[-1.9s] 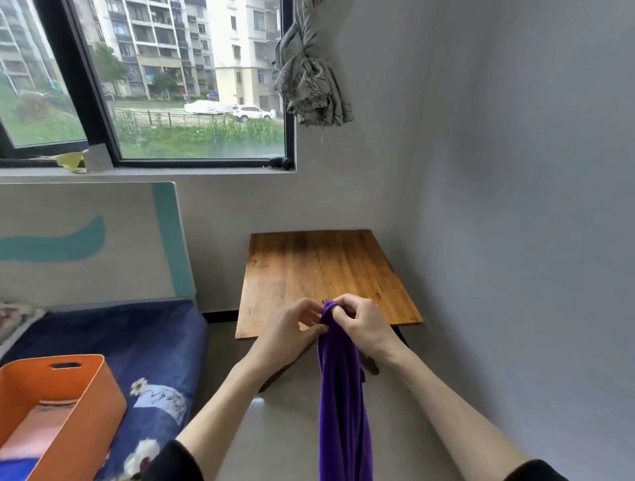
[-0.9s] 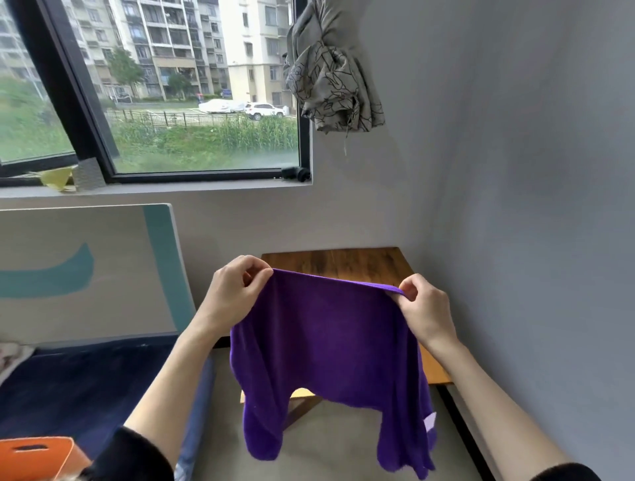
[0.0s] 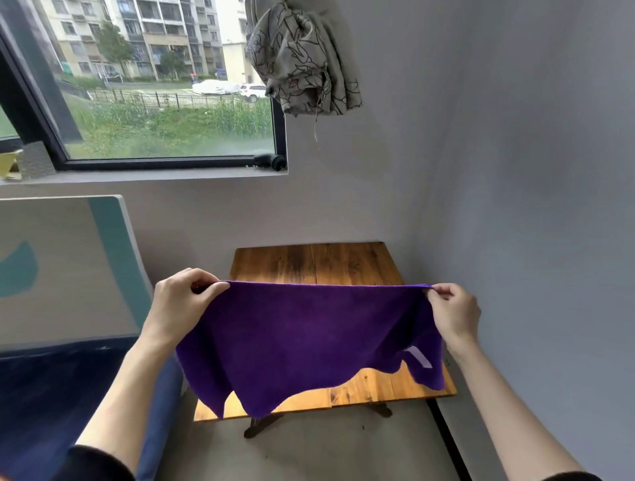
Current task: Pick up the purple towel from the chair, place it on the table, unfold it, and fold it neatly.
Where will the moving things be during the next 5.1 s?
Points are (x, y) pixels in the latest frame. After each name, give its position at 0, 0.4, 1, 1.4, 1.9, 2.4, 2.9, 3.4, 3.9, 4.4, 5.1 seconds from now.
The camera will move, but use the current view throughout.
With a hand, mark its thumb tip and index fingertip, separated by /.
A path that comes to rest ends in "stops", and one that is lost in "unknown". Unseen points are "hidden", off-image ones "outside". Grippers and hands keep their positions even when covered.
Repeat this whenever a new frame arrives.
purple towel: (310, 337) (313, 340) (304, 318) (309, 308) (309, 319) (300, 315) (300, 315) (302, 319) (304, 318) (309, 319) (317, 314)
left hand: (224, 285)/(223, 286) (237, 291)/(238, 294) (257, 277)/(255, 281) (257, 286)/(258, 282) (260, 317)/(251, 313) (229, 294)/(230, 286) (239, 284)/(227, 285) (254, 294)/(251, 285) (299, 310)/(298, 301) (348, 326)/(348, 319) (371, 334)/(372, 328)
right hand: (430, 288)/(428, 289) (395, 285)/(401, 294) (368, 271)/(367, 274) (350, 271)/(354, 267) (302, 320)/(306, 306) (303, 316)/(308, 308) (305, 317)/(310, 306) (304, 319)/(309, 306) (322, 311)/(321, 306) (389, 310)/(389, 310) (409, 328)/(410, 335)

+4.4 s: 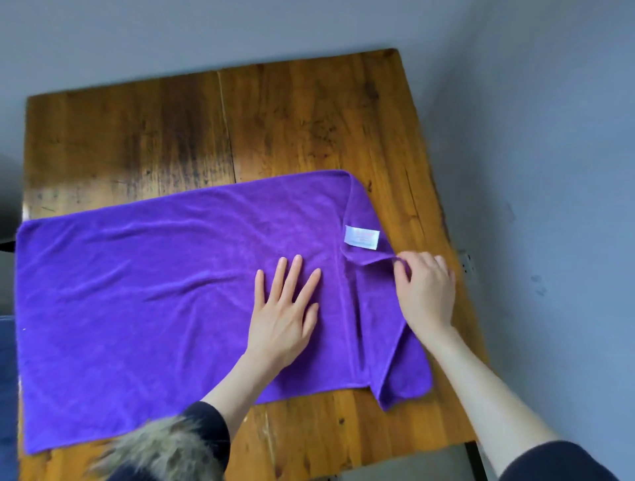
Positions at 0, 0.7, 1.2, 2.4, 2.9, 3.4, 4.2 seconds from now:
purple towel: (223, 305) (237, 301) (240, 295) outside (132, 320) (178, 310) (250, 372)
left hand: (311, 306)/(312, 275) (358, 335)/(361, 313) (456, 398)/(426, 366) outside (40, 417)/(54, 406) (49, 378)/(61, 373) (140, 283)/(150, 285)
right hand: (401, 264)/(400, 260) (436, 301)/(436, 315) (434, 254)/(434, 235) outside (126, 287)/(146, 265) (194, 305)/(195, 262) (291, 329)/(309, 339)

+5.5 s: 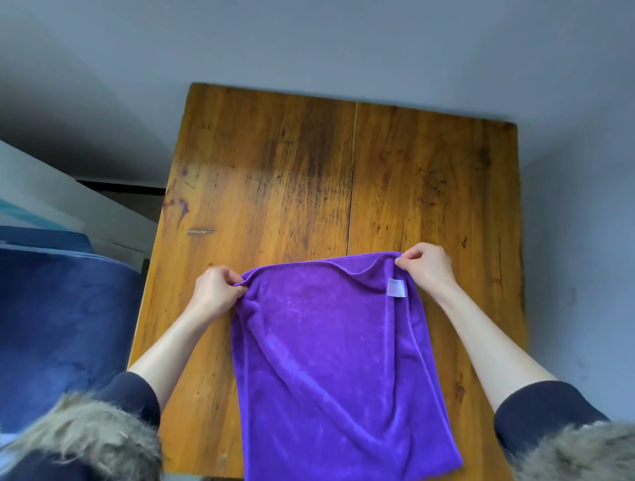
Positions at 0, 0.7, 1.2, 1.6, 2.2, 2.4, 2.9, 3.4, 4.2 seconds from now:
purple towel: (335, 367) (304, 256) (246, 155) (184, 190) (211, 58) (199, 73) (271, 400) (304, 268) (307, 253)
left hand: (243, 287)/(240, 286) (102, 141)/(139, 150) unknown
right hand: (398, 258)/(398, 261) (556, 225)/(575, 230) unknown

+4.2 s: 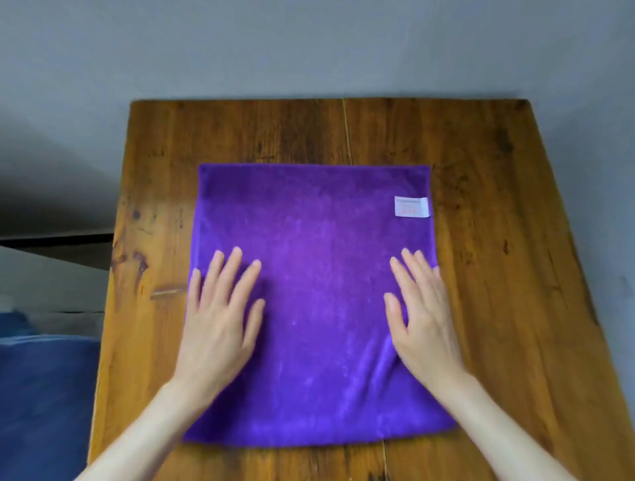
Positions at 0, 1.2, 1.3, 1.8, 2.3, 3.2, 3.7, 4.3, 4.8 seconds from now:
purple towel: (317, 298) (317, 302) (316, 304) (321, 304) (322, 308) (346, 440) outside (348, 423) (338, 405)
left hand: (256, 300)/(252, 264) (272, 391)/(263, 342) (273, 412)/(260, 363) (187, 427)/(166, 410) (176, 422)/(167, 426) outside outside (192, 352)/(194, 352) (210, 327)/(204, 331)
right hand: (391, 294)/(393, 260) (437, 376)/(445, 387) (442, 396)/(448, 404) (453, 405)/(459, 416) (464, 414)/(472, 414) outside outside (484, 347)/(477, 348) (463, 328)/(459, 331)

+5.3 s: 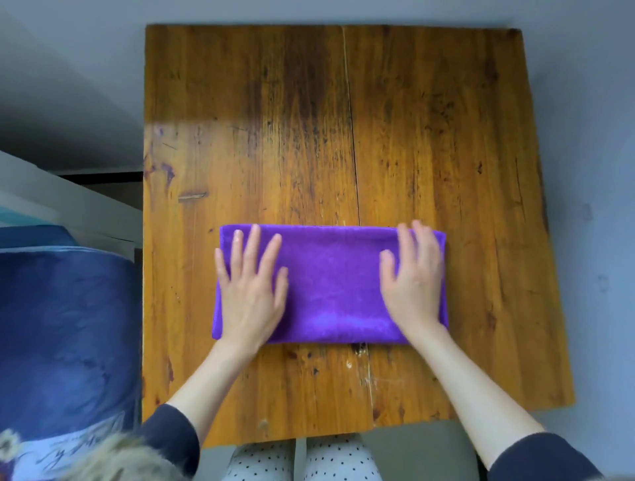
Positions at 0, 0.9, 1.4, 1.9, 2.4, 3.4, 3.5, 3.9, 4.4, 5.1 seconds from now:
purple towel: (331, 285) (337, 283) (323, 273) (303, 270) (350, 273) stops
left hand: (281, 269)/(273, 239) (229, 281)/(215, 278) (213, 261)/(209, 263) (216, 242)/(217, 221) (378, 275)/(373, 248) (340, 287)/(329, 250) (342, 288)/(332, 251) (351, 281)/(350, 248) (349, 261)/(350, 227) (310, 266)/(298, 254)
right hand: (388, 251)/(402, 227) (322, 296)/(338, 262) (305, 288)/(325, 254) (327, 291)/(343, 257) (415, 313)/(405, 301) (399, 276)/(405, 285) (401, 280)/(403, 289) (382, 274)/(384, 248) (370, 265)/(378, 234) (393, 274)/(399, 281)

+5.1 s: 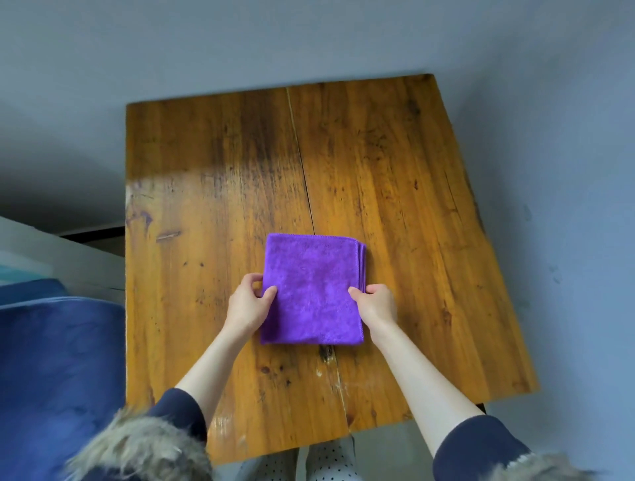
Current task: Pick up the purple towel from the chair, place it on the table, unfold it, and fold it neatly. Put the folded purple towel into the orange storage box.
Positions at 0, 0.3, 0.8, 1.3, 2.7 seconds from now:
purple towel: (314, 290) (314, 311) (272, 377) outside outside
left hand: (275, 285)/(265, 276) (273, 317)/(268, 302) (228, 398)/(220, 381) outside outside
right hand: (350, 284)/(359, 291) (350, 305)/(354, 314) (304, 351)/(301, 344) outside outside

